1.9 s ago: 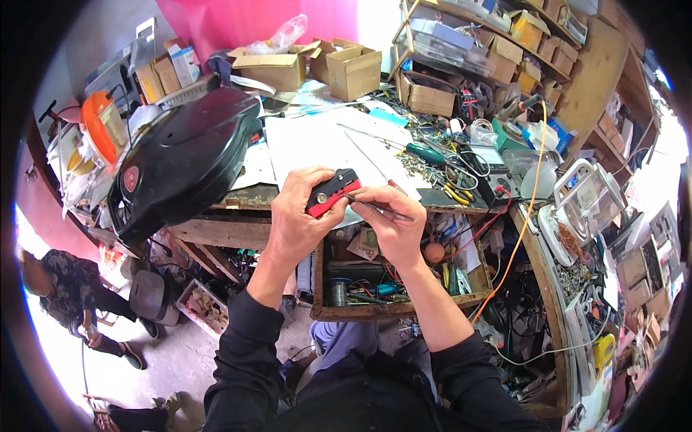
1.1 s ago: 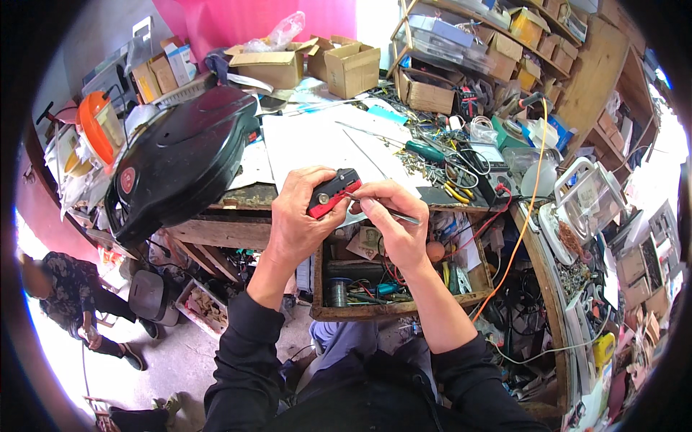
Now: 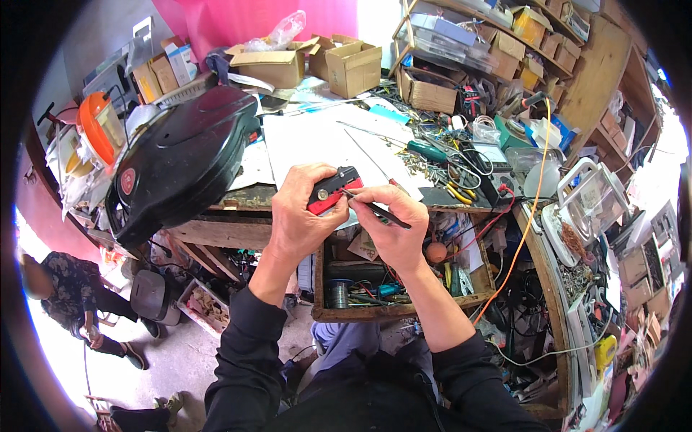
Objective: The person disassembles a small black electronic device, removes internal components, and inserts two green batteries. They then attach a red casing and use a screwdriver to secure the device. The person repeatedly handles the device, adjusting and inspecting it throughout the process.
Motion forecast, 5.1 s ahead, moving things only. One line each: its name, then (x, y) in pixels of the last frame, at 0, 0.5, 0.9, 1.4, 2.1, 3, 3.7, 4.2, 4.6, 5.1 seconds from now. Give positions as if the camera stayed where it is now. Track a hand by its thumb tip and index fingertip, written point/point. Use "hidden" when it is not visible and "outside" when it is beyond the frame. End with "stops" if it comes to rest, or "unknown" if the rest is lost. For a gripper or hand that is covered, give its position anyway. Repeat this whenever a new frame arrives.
left hand: (340, 197)/(332, 171) (339, 197)/(329, 170) (338, 196)/(328, 169) (343, 199)/(331, 171) (343, 204)/(334, 175) (343, 206)/(337, 176) (350, 209)/(337, 174) stops

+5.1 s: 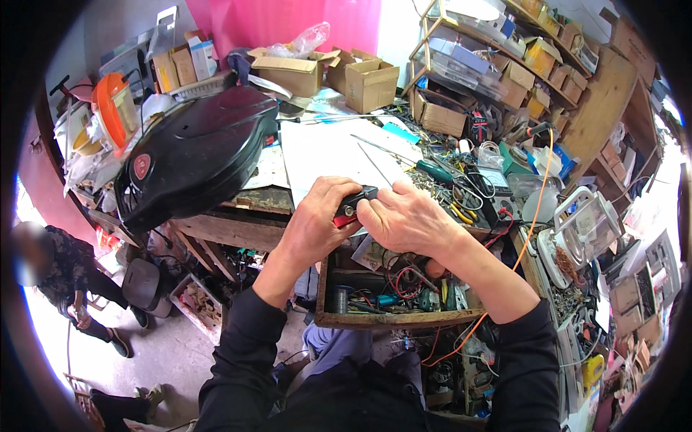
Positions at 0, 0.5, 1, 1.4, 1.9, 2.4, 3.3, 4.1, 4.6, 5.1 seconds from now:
black metal tweezers: hidden hidden (404, 210) (398, 204) (398, 204) (398, 206) (399, 208) (389, 210) stops
right hand: (372, 217)/(378, 216) (386, 222)/(387, 219) (382, 213)/(388, 224) (375, 208)/(380, 220) (375, 207)/(377, 218) (378, 208)/(376, 220) (380, 210)/(377, 222) (371, 210)/(367, 218) stops

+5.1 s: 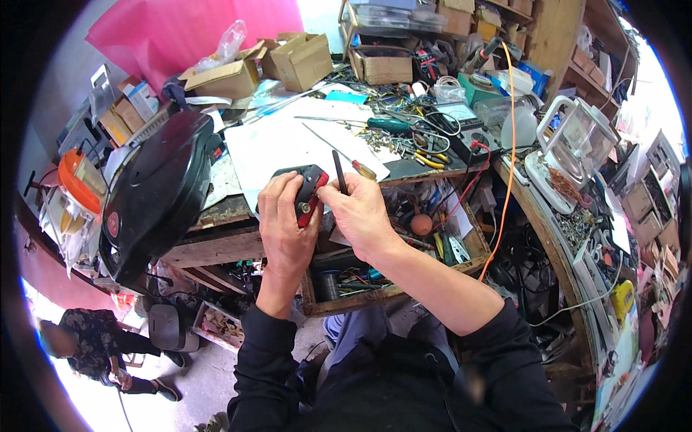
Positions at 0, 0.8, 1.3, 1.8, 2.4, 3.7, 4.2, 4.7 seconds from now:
red and black pocket radio: (307, 191) (300, 193) (296, 191) (292, 188) (284, 189) (259, 257) (257, 289) (268, 280)
black metal tweezers: (341, 176) (349, 172) (343, 167) (342, 163) hidden (290, 242) (301, 306) (308, 323)
left hand: (314, 202)/(300, 176) (312, 198)/(290, 175) (310, 197)/(289, 172) (306, 195)/(284, 168) (301, 200)/(283, 167) (287, 267)/(230, 230) (277, 290)/(230, 276) (290, 288)/(242, 278)
right hand: (320, 188)/(320, 198) (320, 181)/(327, 179) (310, 185)/(318, 178) (315, 175)/(320, 170) (318, 180)/(317, 171) (292, 242)/(296, 235) (280, 297)/(286, 290) (290, 299)/(295, 292)

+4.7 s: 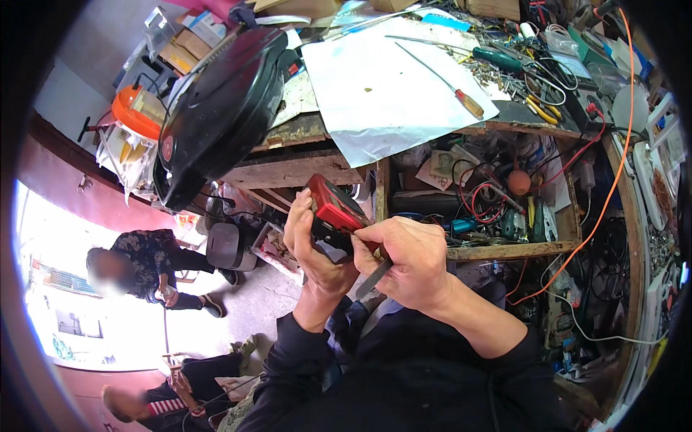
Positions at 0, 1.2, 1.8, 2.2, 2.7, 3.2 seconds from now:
black metal tweezers: (373, 276) (413, 219) (410, 217) (410, 219) (416, 215) (419, 218)
left hand: (360, 228)/(304, 211) (376, 228)/(322, 220) (373, 226)/(324, 218) (372, 227)/(327, 216) (381, 225)/(330, 208) (377, 222)/(334, 207)
right hand: (359, 243)/(366, 237) (363, 239)/(367, 224) (367, 235)/(369, 227) (368, 232)/(376, 226) (370, 226)/(376, 220) (377, 227)/(387, 224)

